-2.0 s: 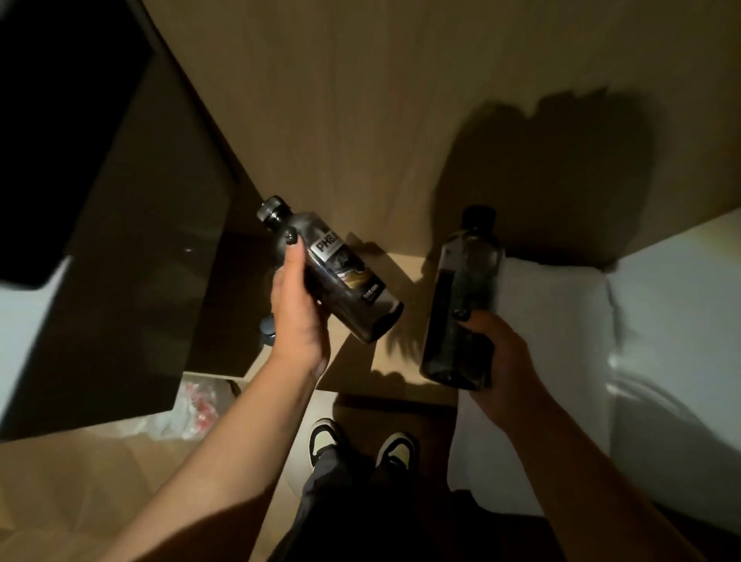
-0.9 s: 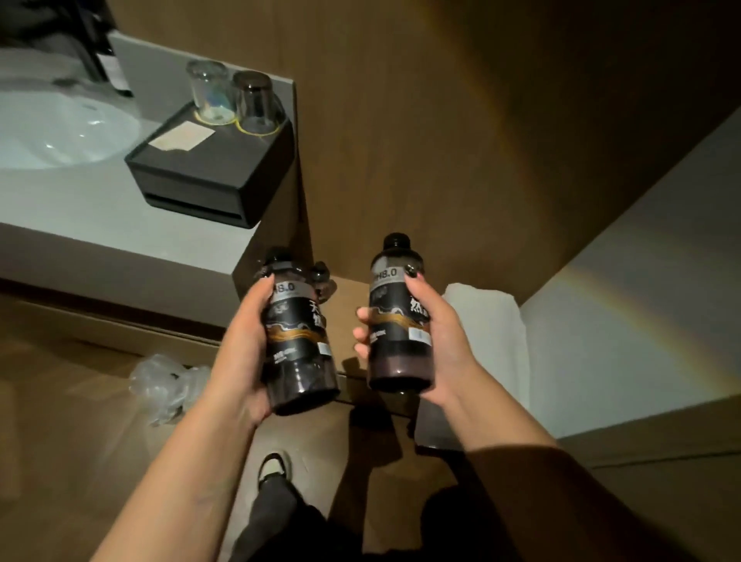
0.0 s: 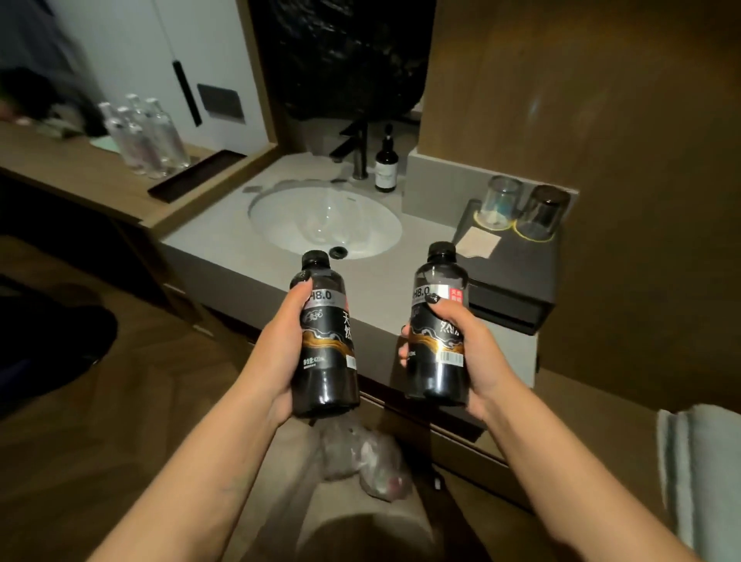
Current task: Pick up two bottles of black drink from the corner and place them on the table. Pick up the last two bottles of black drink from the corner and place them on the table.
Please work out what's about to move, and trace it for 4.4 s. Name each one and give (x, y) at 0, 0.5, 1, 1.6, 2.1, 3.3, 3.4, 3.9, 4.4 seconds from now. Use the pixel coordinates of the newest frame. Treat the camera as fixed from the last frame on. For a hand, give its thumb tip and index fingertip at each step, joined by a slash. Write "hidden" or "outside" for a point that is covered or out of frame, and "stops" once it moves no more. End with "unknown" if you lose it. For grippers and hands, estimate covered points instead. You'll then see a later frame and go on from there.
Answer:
black drink bottle: (322, 336) (183, 246) (95, 177) outside (22, 109) (64, 130) (63, 127) (40, 126) (40, 126)
black drink bottle: (439, 327) (267, 236) (169, 169) (76, 138) (71, 121) (86, 140) (91, 144) (75, 138) (75, 138)
left hand: (317, 280)/(344, 305) (193, 216)/(214, 239) (103, 159)/(132, 183) (21, 116)/(47, 139) (43, 109)/(40, 117) (81, 149)/(87, 137) (79, 146)/(88, 135) (58, 87)/(64, 61) (58, 112)/(86, 86)
right hand: (419, 307)/(410, 318) (261, 227)/(268, 241) (166, 168)/(175, 175) (75, 139)/(95, 146) (71, 128)/(81, 126) (88, 156)/(104, 145) (91, 160)/(111, 150) (82, 125)/(112, 117) (70, 140)/(106, 125)

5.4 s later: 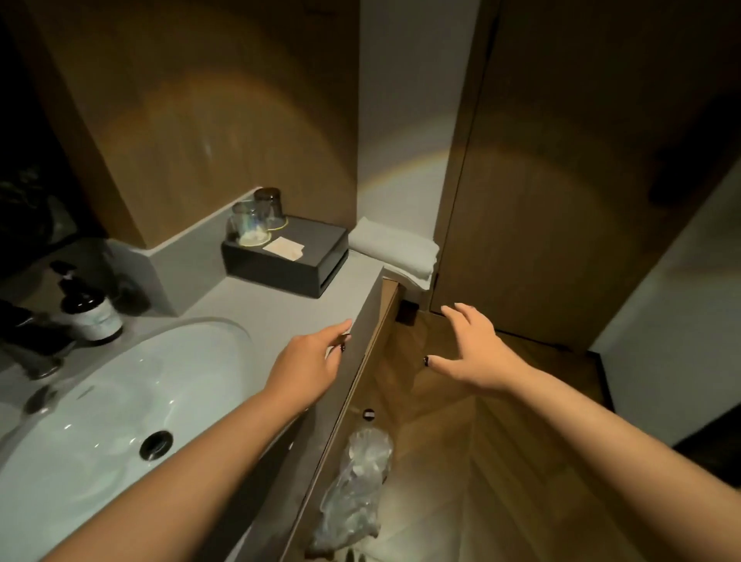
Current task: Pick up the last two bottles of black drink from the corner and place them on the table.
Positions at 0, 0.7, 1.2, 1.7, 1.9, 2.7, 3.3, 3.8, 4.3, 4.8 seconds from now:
black drink bottle: hidden hidden hidden hidden hidden (354, 299) (354, 282) (358, 264) (359, 229) (374, 185)
black drink bottle: hidden hidden (324, 303) (324, 303) (324, 303) (324, 303) (324, 303) (324, 303) (352, 242) (373, 194)
left hand: (341, 347)/(351, 316) (403, 257)/(392, 239) (400, 245)/(375, 230) (363, 251)/(345, 255) (357, 266)/(337, 275) (355, 300)/(346, 301) (339, 275)/(330, 278) (330, 296)/(318, 305) (352, 233)/(341, 244) (366, 179)/(359, 192)
right hand: (425, 353)/(442, 301) (455, 260)/(460, 239) (436, 226)/(431, 220) (395, 230)/(387, 228) (381, 238)/(374, 238) (368, 295)/(353, 297) (366, 280)/(349, 284) (362, 270)/(354, 266) (358, 234)/(352, 229) (373, 174)/(361, 194)

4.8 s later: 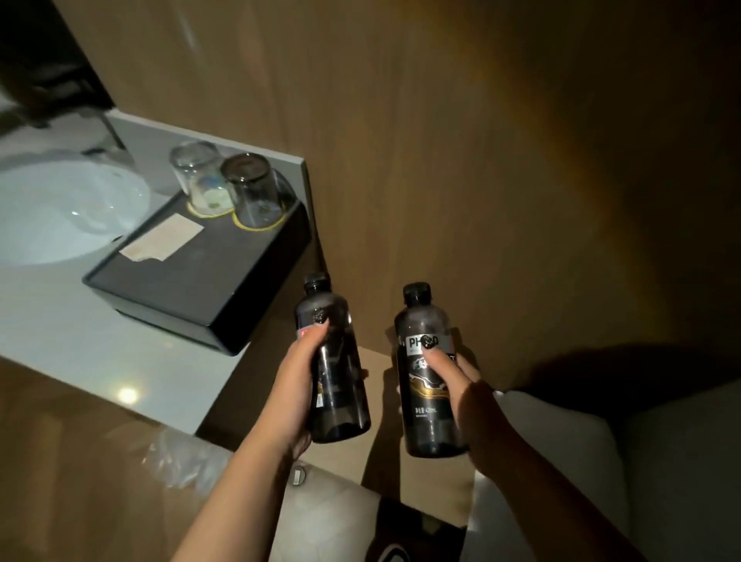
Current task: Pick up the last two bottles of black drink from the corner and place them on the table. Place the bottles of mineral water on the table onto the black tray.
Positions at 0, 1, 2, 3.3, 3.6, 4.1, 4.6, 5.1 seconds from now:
black drink bottle: (428, 371) outside outside outside outside outside outside outside
black drink bottle: (331, 362) outside outside outside outside outside outside outside
left hand: (332, 322)/(347, 325) outside outside outside outside outside outside outside
right hand: (413, 348)/(411, 344) outside outside outside outside outside outside outside

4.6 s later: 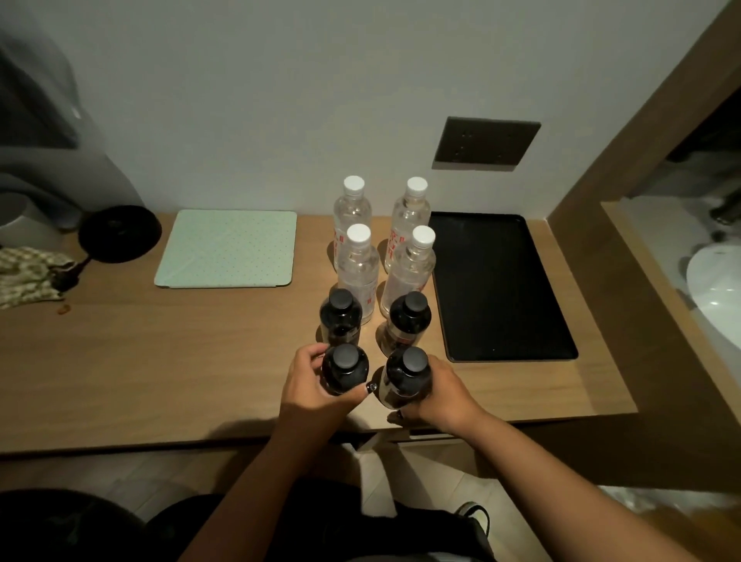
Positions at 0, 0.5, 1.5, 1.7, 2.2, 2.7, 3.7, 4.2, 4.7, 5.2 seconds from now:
clear water bottle with white cap: (410, 213) (410, 213) (418, 232) (420, 228) (477, 183) (516, 186) (511, 172) (511, 172) (511, 172) (492, 191)
clear water bottle with white cap: (352, 211) (352, 211) (352, 211) (352, 211) (352, 211) (352, 211) (360, 227) (407, 180) (501, 224) (528, 216)
left hand: (369, 389)/(333, 345) (366, 276)/(351, 246) (430, 194)/(419, 176) (428, 191)/(417, 184) (502, 129)/(471, 124) (537, 143)/(503, 153) (382, 199)/(360, 193) (420, 163)/(423, 137) (531, 202)/(521, 182) (512, 178)/(509, 144)
right hand: (394, 416)/(408, 365) (446, 341)/(444, 308) (518, 199)/(508, 180) (494, 194)/(485, 176) (467, 206)/(474, 166) (499, 193)/(503, 179) (481, 250)/(483, 239) (454, 199)/(450, 164) (492, 235)/(498, 223) (517, 222)/(534, 206)

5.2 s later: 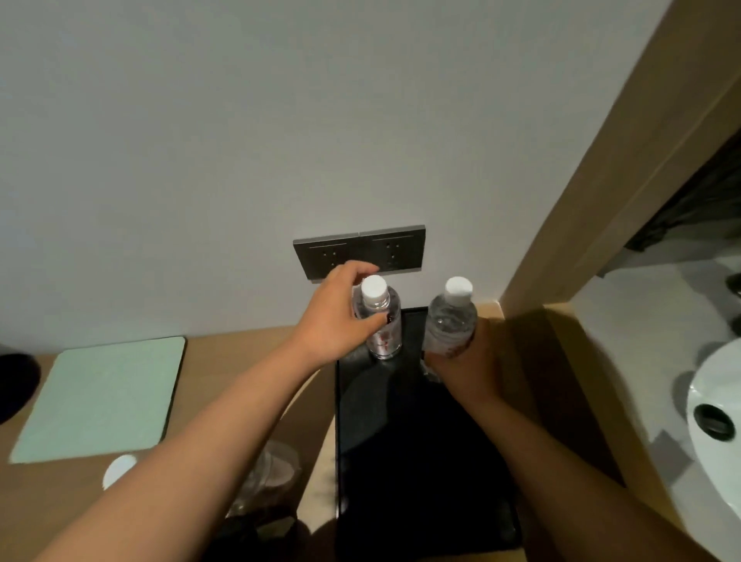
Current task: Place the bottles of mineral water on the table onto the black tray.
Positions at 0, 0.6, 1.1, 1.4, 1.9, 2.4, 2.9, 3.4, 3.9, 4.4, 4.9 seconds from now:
clear water bottle with white cap: (448, 329) (438, 316) (438, 319) (433, 312) stops
clear water bottle with white cap: (124, 473) (124, 473) (124, 473) (124, 473) (172, 498) (169, 495) (285, 422) (379, 401) (386, 376) (386, 380) (389, 372)
clear water bottle with white cap: (269, 475) (269, 475) (269, 475) (269, 475) (265, 449) (290, 432) (410, 394) (456, 382) (451, 374) (447, 364) (447, 359)
left hand: (386, 316)/(378, 269) (392, 316)/(380, 283) (379, 322)/(351, 265) (270, 351)/(251, 313) (179, 487)/(158, 446) (184, 468)/(168, 444) (283, 410)/(288, 370) (374, 390)/(397, 362) (385, 357)/(402, 326) (387, 367)/(401, 333) (399, 382)/(386, 330)
right hand: (425, 349)/(451, 320) (413, 337)/(448, 309) (417, 352)/(471, 317) (388, 385)/(422, 346) (202, 496)/(211, 439) (264, 430)/(270, 398) (418, 385)/(432, 354) (460, 371)/(472, 335) (451, 358)/(458, 325) (449, 354)/(458, 324) (431, 366)/(451, 330)

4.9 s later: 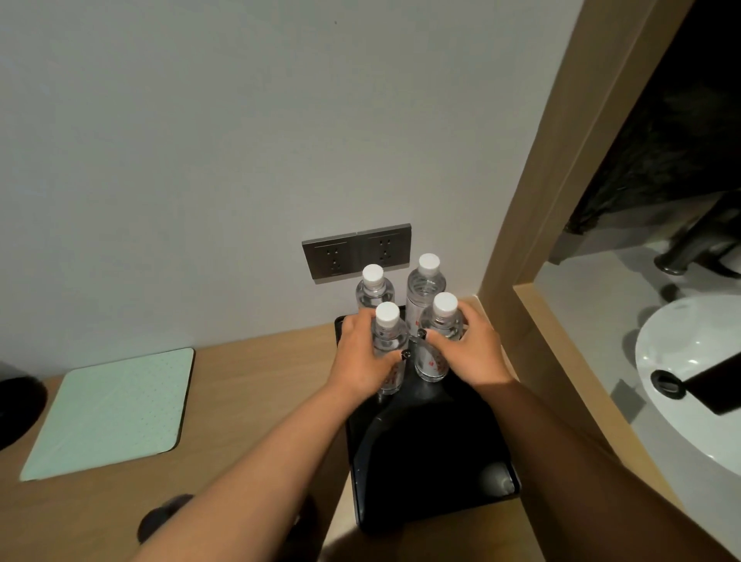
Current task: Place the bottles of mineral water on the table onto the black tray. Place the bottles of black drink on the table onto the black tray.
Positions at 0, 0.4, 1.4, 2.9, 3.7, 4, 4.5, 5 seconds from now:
black drink bottle: (211, 521) (211, 521) (211, 521) (156, 449) (127, 481) (172, 474) (305, 418) (395, 399)
black drink bottle: (283, 508) (283, 508) (283, 508) (283, 508) (295, 487) (303, 446) (427, 438) (453, 400)
left hand: (399, 352)/(384, 309) (404, 352)/(383, 308) (145, 516)/(128, 480) outside outside outside/(67, 508) (253, 484)/(265, 422) (408, 449)/(404, 389)
right hand: (425, 335)/(439, 305) (425, 336)/(438, 302) (311, 442)/(324, 377) outside (243, 504)/(260, 476) (273, 463)/(291, 434) (396, 447)/(401, 415) (457, 405)/(447, 370)

